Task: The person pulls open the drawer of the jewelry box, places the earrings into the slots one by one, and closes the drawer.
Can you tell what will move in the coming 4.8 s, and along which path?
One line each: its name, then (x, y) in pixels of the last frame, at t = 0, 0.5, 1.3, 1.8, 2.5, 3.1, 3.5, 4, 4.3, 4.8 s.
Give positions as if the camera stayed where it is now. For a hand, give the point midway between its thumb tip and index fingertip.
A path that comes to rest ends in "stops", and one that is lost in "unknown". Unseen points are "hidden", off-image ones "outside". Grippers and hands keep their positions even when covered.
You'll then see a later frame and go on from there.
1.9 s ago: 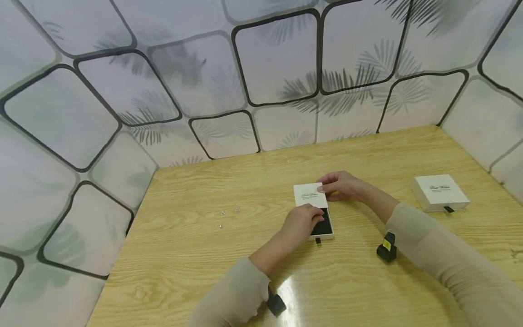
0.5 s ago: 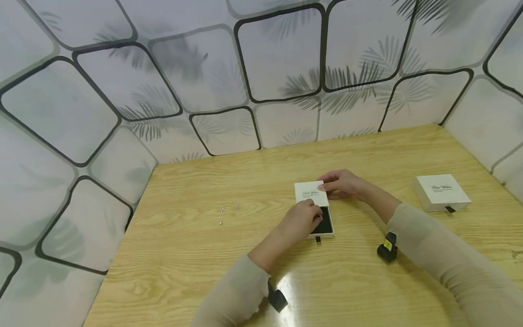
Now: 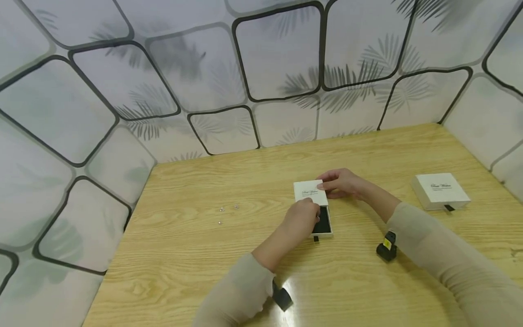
left hand: (318, 218) (319, 217) (315, 209) (311, 201) (293, 202) (269, 206) (255, 206) (237, 210) (229, 210) (218, 214)

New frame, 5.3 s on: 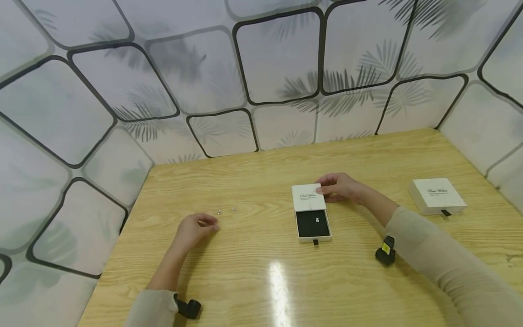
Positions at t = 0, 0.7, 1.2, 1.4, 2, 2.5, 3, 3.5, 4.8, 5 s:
small silver earring: (218, 226) (219, 226) (219, 225) (220, 223) (222, 222) (225, 222) (230, 220) (234, 219) (257, 216) (260, 215)
left hand: (218, 224) (219, 225) (218, 222) (220, 222) (222, 223) (225, 222) (229, 221) (235, 220) (257, 217) (260, 215)

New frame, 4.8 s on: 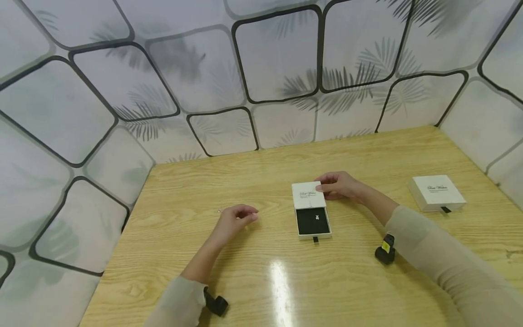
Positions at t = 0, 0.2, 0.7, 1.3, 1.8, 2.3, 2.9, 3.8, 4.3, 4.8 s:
small silver earring: (257, 213) (261, 213) (267, 210) (278, 208) (289, 211) (299, 212) (306, 216) stops
left hand: (257, 214) (261, 213) (268, 210) (279, 208) (289, 211) (299, 213) (306, 215) stops

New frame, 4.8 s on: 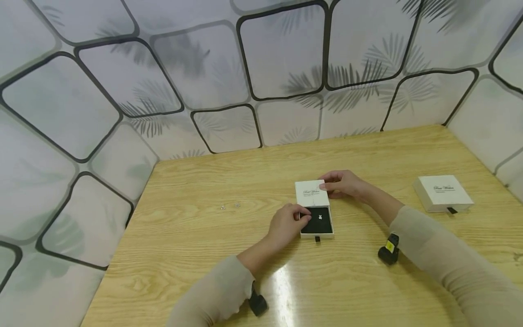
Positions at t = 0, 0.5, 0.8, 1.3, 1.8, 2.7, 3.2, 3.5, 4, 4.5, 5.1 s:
left hand: (310, 216) (312, 215) (306, 211) (308, 223) (312, 231) (327, 243) (328, 238) (327, 238) (326, 236) (325, 230) (324, 225)

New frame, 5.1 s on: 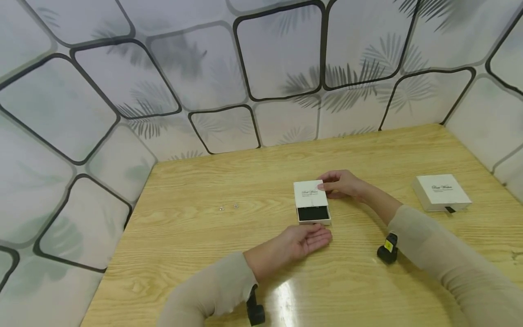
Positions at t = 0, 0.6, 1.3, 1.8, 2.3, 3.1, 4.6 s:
left hand: (322, 225) (321, 220) (320, 214) (318, 210) (319, 212) (292, 211) (299, 192)

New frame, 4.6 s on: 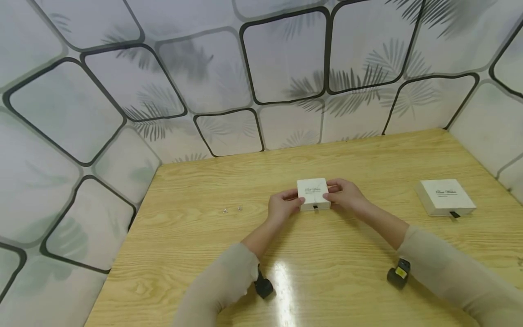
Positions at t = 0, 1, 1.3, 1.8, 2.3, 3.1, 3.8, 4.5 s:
white jewelry box with sliding drawer: (313, 193) (310, 178) (310, 175) (309, 168) (307, 163) stops
left hand: (302, 194) (300, 180) (299, 176) (298, 170) (295, 164) (294, 168) (299, 177) (312, 184)
right hand: (324, 189) (321, 175) (320, 171) (319, 164) (317, 160) (318, 162) (330, 165) (350, 172)

